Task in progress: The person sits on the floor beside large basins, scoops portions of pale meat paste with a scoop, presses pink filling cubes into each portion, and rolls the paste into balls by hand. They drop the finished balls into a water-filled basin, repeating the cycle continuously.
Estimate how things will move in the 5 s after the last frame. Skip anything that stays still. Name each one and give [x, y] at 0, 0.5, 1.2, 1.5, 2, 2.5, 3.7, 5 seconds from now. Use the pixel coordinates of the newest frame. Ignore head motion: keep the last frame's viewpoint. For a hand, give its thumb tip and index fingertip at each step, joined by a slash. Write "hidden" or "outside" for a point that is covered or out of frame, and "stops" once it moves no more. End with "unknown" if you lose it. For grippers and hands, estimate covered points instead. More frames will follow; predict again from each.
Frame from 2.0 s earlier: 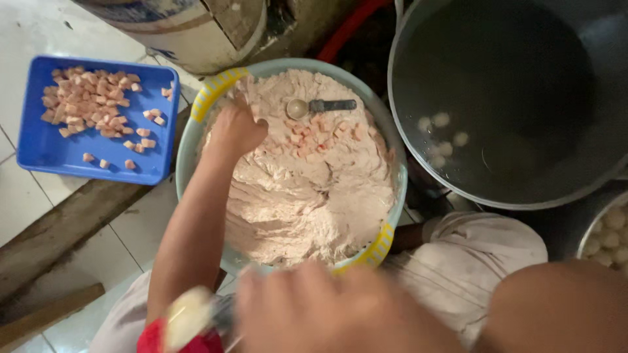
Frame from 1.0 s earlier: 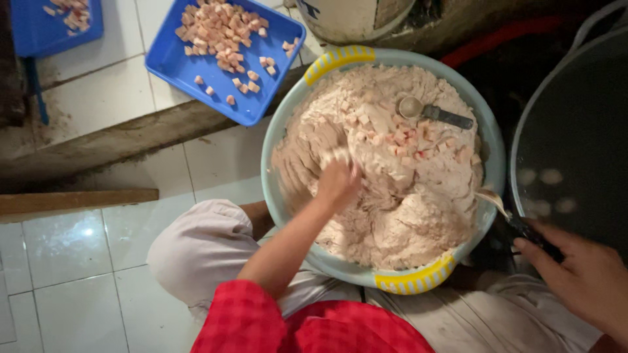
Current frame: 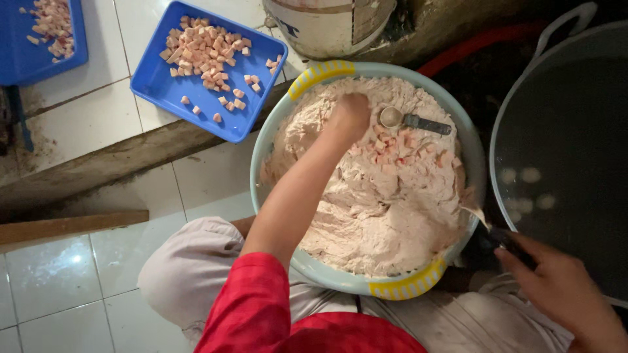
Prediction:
black-handled measuring scoop: [496, 234] [504, 238] [562, 192] [559, 221] [479, 243] [524, 225] [517, 238] [557, 211]
left hand: [377, 107]/[371, 100] [320, 117]/[318, 118] [333, 187]/[314, 196] [393, 224]/[371, 197] [455, 224]/[440, 211] [443, 227]/[424, 212] [450, 229]/[435, 224] [455, 215]/[442, 204]
right hand: [504, 258]/[510, 244] [509, 259]/[518, 244] [551, 203]/[565, 187] [553, 237]/[563, 213] [490, 265]/[490, 245] [527, 248]/[534, 219] [523, 261]/[528, 242] [547, 229]/[562, 216]

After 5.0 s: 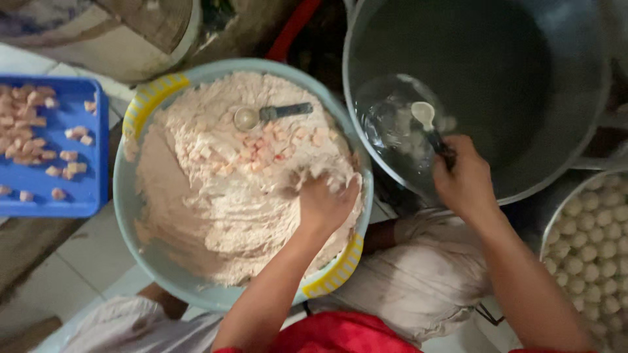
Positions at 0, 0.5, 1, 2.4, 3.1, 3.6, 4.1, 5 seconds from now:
black-handled measuring scoop: [435, 137] [372, 199] [418, 159] [378, 199] [374, 203] [431, 135] [441, 127] [376, 202]
left hand: [355, 180]/[341, 174] [359, 187]/[349, 181] [362, 180]/[347, 173] [360, 190]/[343, 187] [361, 193]/[350, 181] [371, 178]/[362, 179] [235, 180]/[220, 194] [355, 197]/[345, 192]
right hand: [432, 158]/[440, 140] [392, 216]/[383, 193] [426, 182]/[427, 158] [395, 217]/[384, 191] [389, 224]/[381, 197] [435, 156]/[430, 128] [439, 142]/[444, 125] [391, 224]/[384, 196]

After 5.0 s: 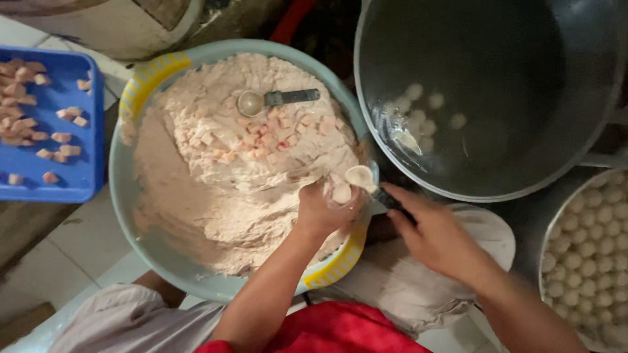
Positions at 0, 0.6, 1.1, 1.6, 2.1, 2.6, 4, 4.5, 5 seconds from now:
black-handled measuring scoop: [380, 194] [420, 152] [375, 204] [424, 148] [376, 200] [427, 150] [426, 136] [398, 171] [398, 173]
left hand: [358, 188]/[348, 183] [355, 183]/[331, 180] [361, 196]/[348, 183] [354, 177]/[339, 177] [364, 188]/[352, 181] [360, 179]/[342, 174] [340, 180]/[317, 171] [365, 171]/[351, 161] [362, 179]/[340, 169]
right hand: [394, 217]/[388, 188] [438, 171]/[433, 147] [388, 222]/[380, 194] [438, 165]/[433, 139] [391, 216]/[381, 187] [437, 167]/[435, 145] [427, 151]/[429, 125] [415, 189]/[415, 168] [410, 193]/[410, 170]

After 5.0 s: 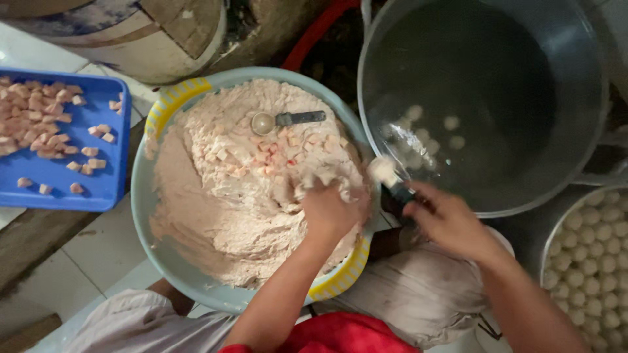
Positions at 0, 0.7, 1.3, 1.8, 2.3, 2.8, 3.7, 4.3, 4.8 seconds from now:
black-handled measuring scoop: [398, 189] [378, 213] [440, 159] [375, 218] [419, 153] [400, 190] [418, 182] [416, 182] [389, 212]
left hand: [364, 195]/[343, 186] [367, 198]/[358, 193] [363, 189]/[353, 188] [363, 208]/[351, 199] [346, 215]/[320, 201] [366, 191]/[354, 182] [367, 191]/[354, 185] [371, 198]/[352, 192] [370, 202]/[359, 192]
right hand: [410, 208]/[410, 187] [391, 230]/[383, 204] [443, 179]/[445, 160] [386, 236]/[380, 217] [428, 170]/[429, 149] [416, 207]/[414, 190] [427, 201]/[431, 181] [427, 202]/[423, 178] [402, 230]/[393, 205]

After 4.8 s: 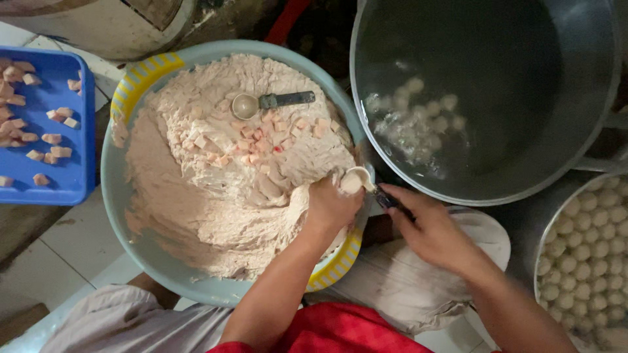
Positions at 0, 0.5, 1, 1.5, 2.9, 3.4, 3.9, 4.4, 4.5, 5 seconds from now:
black-handled measuring scoop: [381, 195] [418, 154] [374, 201] [413, 145] [427, 153] [378, 199] [429, 151] [381, 199] [391, 183] [430, 141]
left hand: [361, 185]/[349, 174] [364, 189]/[343, 188] [359, 186]/[349, 182] [351, 202]/[330, 181] [365, 179]/[353, 171] [361, 185]/[354, 179] [363, 181]/[349, 174] [365, 185]/[353, 180] [365, 180]/[351, 173] [368, 174]/[355, 176]
right hand: [394, 213]/[385, 188] [428, 173]/[428, 146] [392, 221]/[381, 194] [418, 164]/[415, 138] [436, 171]/[433, 148] [398, 216]/[382, 195] [438, 172]/[436, 149] [401, 215]/[388, 195] [411, 202]/[398, 181] [436, 161]/[437, 139]

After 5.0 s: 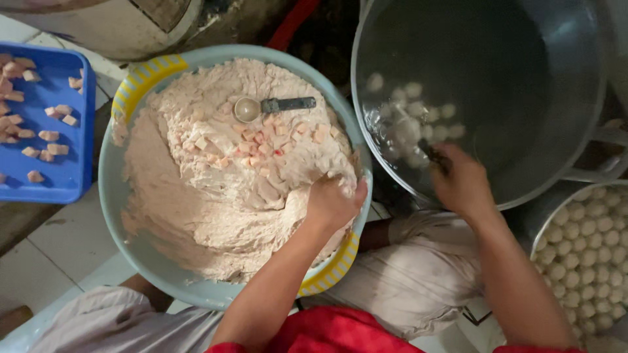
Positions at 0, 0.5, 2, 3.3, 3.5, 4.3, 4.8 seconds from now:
black-handled measuring scoop: [425, 148] [376, 204] [419, 170] [418, 135] [417, 154] [415, 161] [369, 203]
left hand: [365, 179]/[351, 181] [364, 189]/[353, 185] [360, 190]/[349, 175] [356, 191]/[345, 186] [356, 177]/[345, 179] [359, 182]/[340, 178] [359, 184]/[352, 182]
right hand: [430, 168]/[432, 146] [394, 225]/[381, 204] [428, 190]/[426, 171] [423, 151]/[425, 126] [423, 177]/[423, 158] [426, 180]/[422, 153] [383, 225]/[375, 197]

